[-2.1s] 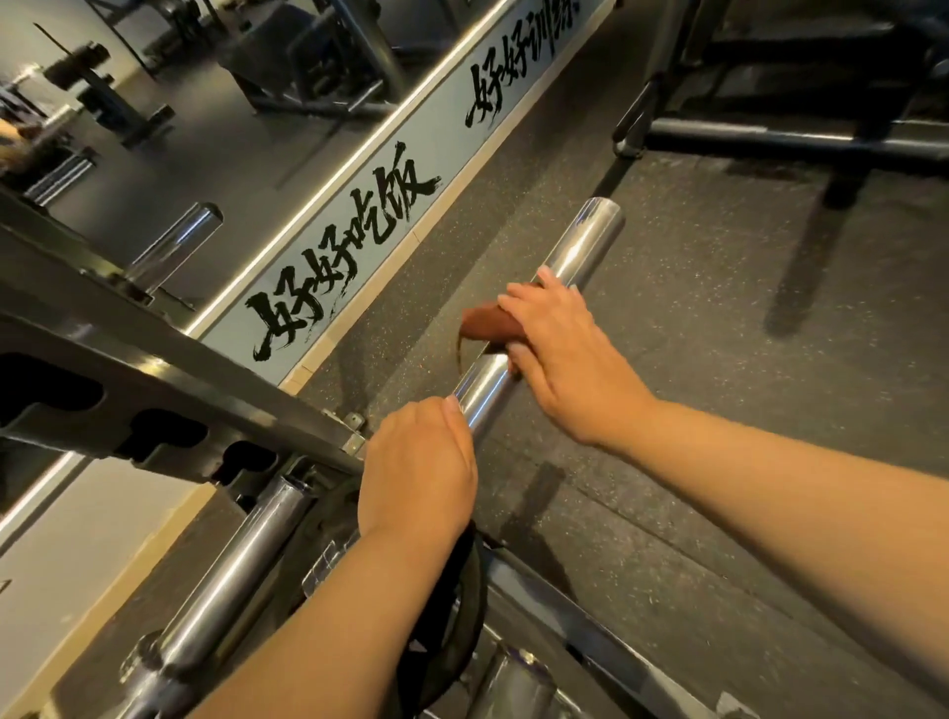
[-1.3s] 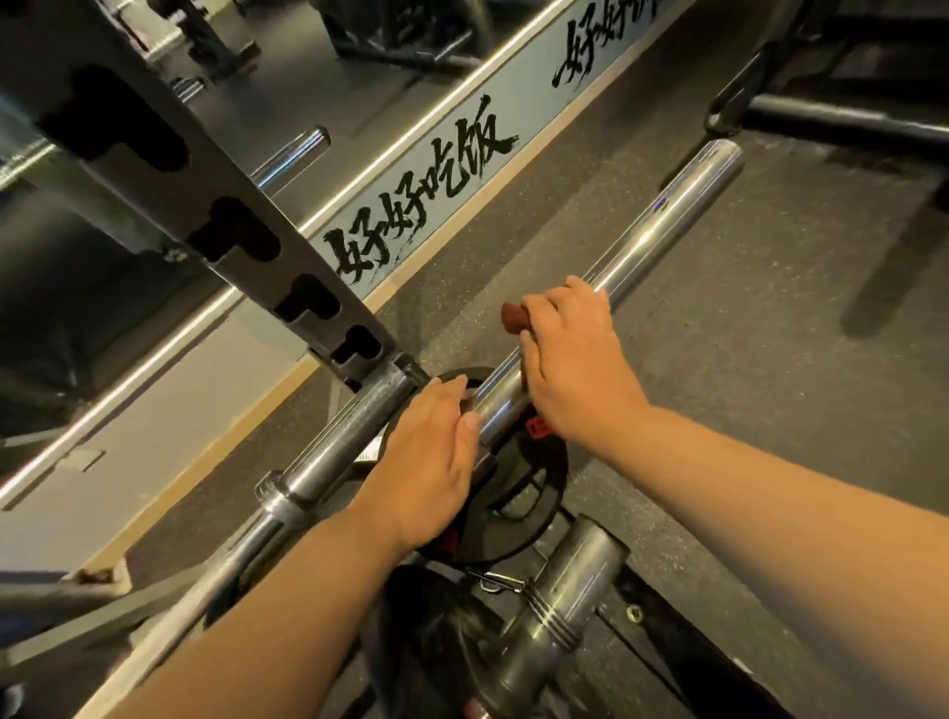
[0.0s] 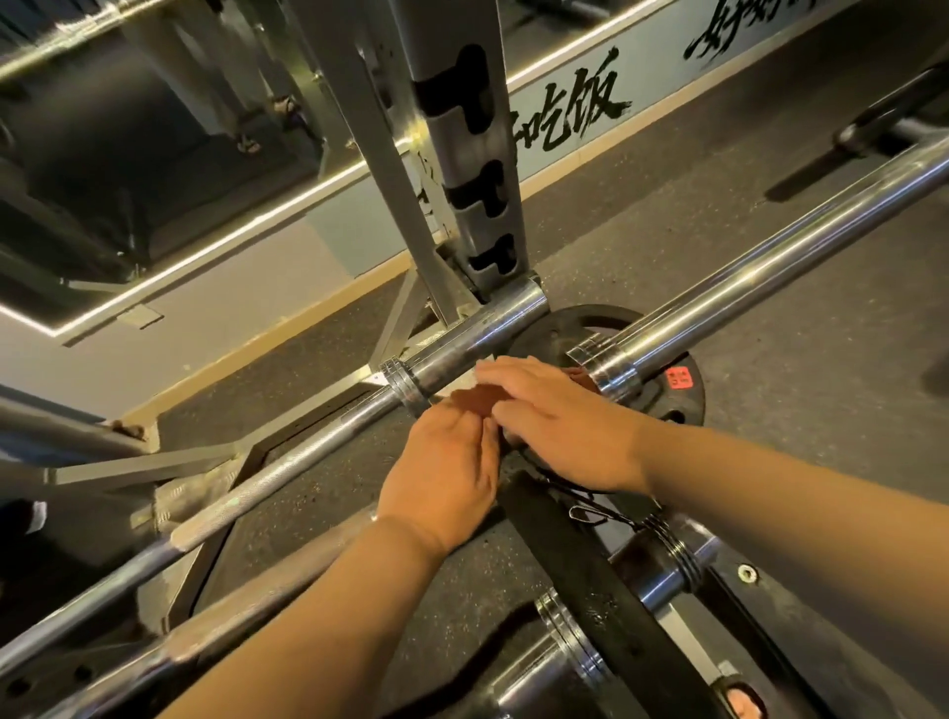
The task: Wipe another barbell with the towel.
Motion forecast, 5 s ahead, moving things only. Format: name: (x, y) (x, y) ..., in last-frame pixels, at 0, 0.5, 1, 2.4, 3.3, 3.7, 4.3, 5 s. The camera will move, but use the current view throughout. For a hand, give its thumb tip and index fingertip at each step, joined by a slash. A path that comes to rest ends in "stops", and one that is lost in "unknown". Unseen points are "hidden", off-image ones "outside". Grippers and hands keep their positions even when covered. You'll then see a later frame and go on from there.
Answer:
small reddish-brown towel: (480, 397) (547, 430) (473, 447) (437, 448) (400, 494) (313, 510) (237, 558) (281, 540)
left hand: (491, 420)/(492, 435) (533, 431)/(527, 411) (477, 445)/(459, 440) (423, 459)/(427, 469) (373, 510)/(380, 491) (294, 521)/(319, 533) (207, 574)/(248, 588) (259, 557)/(287, 561)
right hand: (492, 400)/(467, 368) (528, 337)/(497, 339) (481, 405)/(478, 387) (476, 412)/(479, 394) (442, 440)/(443, 430) (405, 470)/(403, 466) (349, 479)/(383, 506) (359, 476)/(389, 493)

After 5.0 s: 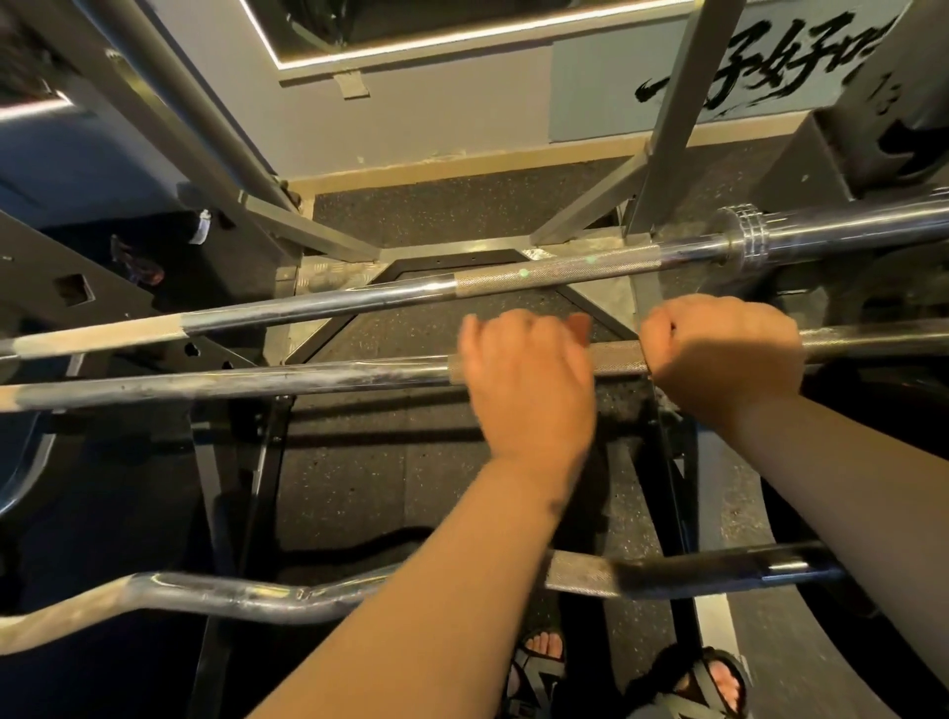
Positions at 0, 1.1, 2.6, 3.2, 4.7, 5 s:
small reddish-brown towel: (575, 328) (441, 338) (301, 361) (269, 364) (240, 369) (241, 371)
left hand: (560, 331)/(558, 351) (422, 333)/(430, 355) (337, 361)/(353, 360) (330, 352)/(339, 361) (306, 356)/(325, 362) (310, 357)/(323, 360)
right hand: (681, 306)/(687, 340) (657, 305)/(671, 335) (402, 350)/(384, 318) (402, 354)/(401, 344) (398, 356)/(392, 335) (392, 344)/(397, 344)

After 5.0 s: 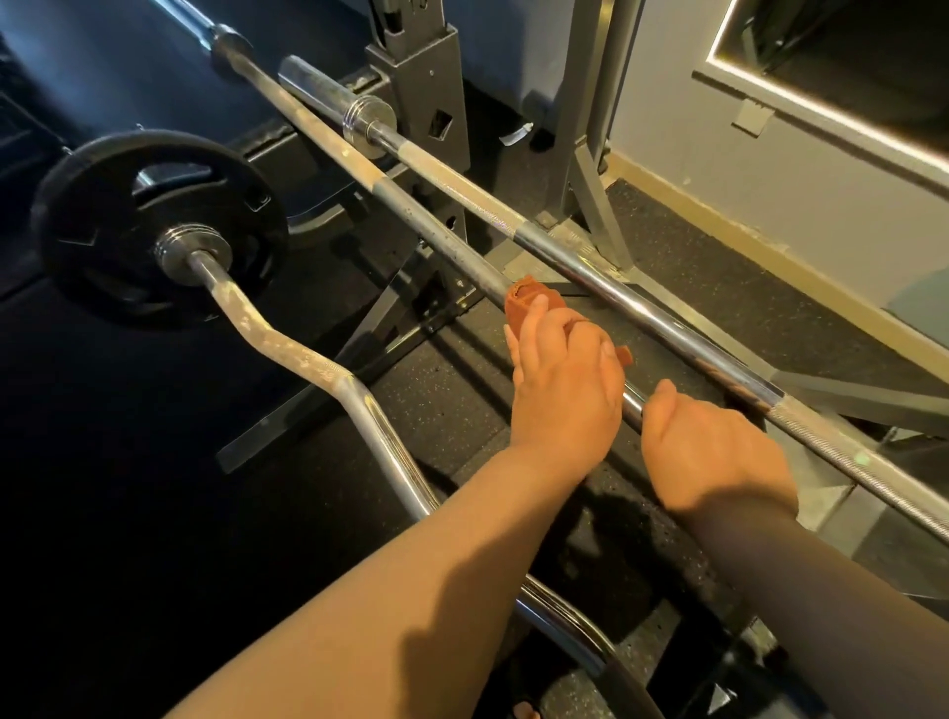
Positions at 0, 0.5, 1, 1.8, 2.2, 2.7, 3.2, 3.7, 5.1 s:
small reddish-brown towel: (540, 308) (529, 301) (539, 304) (445, 227) (451, 241) (444, 237) (424, 214) (405, 207) (379, 175)
left hand: (601, 349)/(600, 356) (594, 340)/(593, 343) (607, 345)/(606, 349) (497, 256)/(504, 260) (507, 265)/(515, 262) (504, 266)/(510, 258) (490, 242)/(491, 240) (463, 236)/(462, 214) (420, 201)/(422, 192)
right hand: (670, 400)/(658, 395) (694, 407)/(658, 400) (688, 405)/(664, 402) (546, 313)/(548, 291) (545, 298)/(555, 317) (527, 298)/(528, 291) (503, 283)/(501, 270) (527, 297)/(536, 300) (475, 271)/(503, 234)

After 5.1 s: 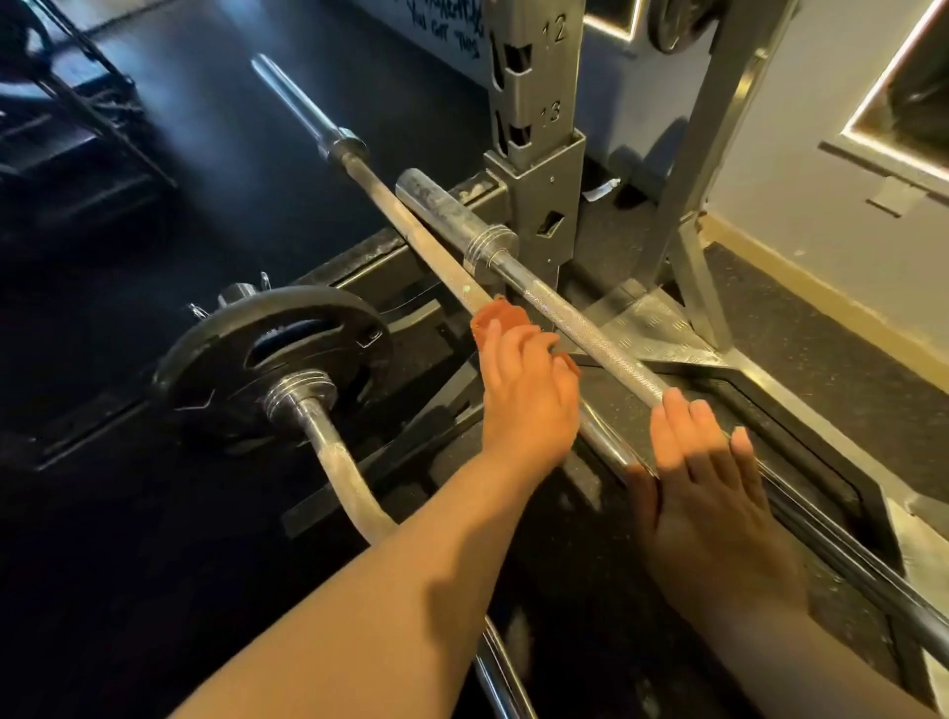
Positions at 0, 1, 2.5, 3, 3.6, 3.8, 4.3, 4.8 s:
small reddish-brown towel: (506, 325) (521, 346) (471, 301) (463, 292) (458, 279) (456, 278) (466, 290) (451, 270)
left hand: (553, 362)/(551, 342) (572, 384)/(579, 354) (525, 328)/(531, 311) (511, 318)/(516, 298) (504, 308)/(508, 299) (503, 301)/(507, 291) (514, 320)/(514, 305) (497, 297)/(505, 301)
right hand: (629, 477)/(657, 417) (626, 484)/(606, 434) (550, 360)/(560, 336) (545, 362)/(572, 336) (547, 358)/(597, 319) stops

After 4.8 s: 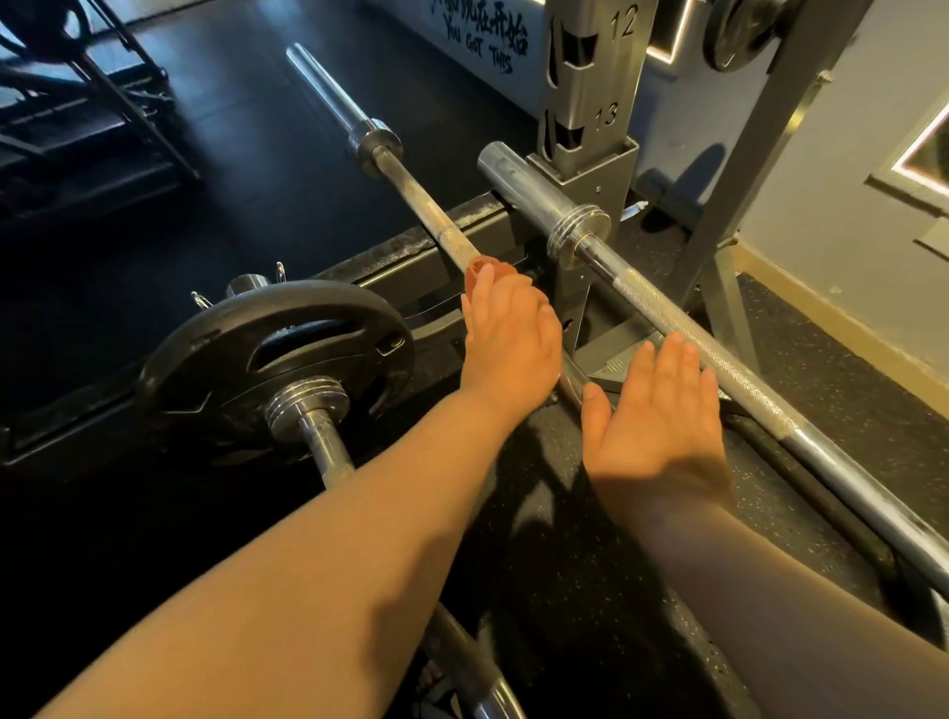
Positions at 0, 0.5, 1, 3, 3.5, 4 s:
small reddish-brown towel: (489, 274) (481, 266) (481, 271) (453, 242) (475, 271) (501, 304)
left hand: (540, 309)/(547, 314) (531, 300)/(538, 305) (533, 301)/(543, 296) (503, 271)/(503, 249) unknown
right hand: (598, 382)/(654, 339) (597, 381)/(650, 337) (590, 384)/(636, 336) (553, 343)/(566, 326) unknown

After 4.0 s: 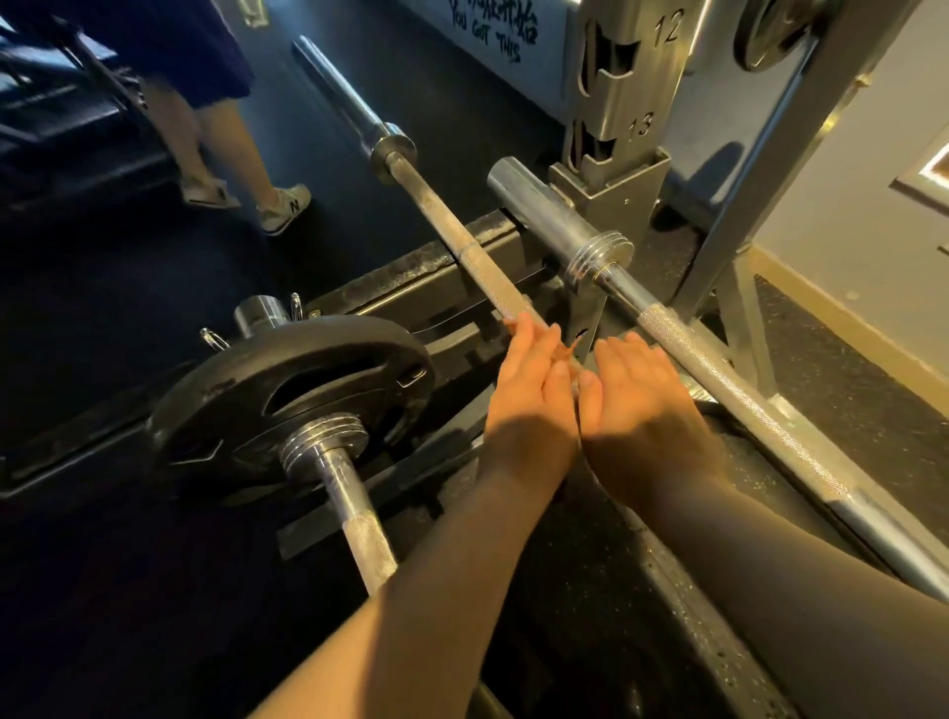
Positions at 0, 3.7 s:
small reddish-brown towel: (531, 335) (495, 265)
left hand: (562, 356)/(554, 320) (547, 327)/(539, 311)

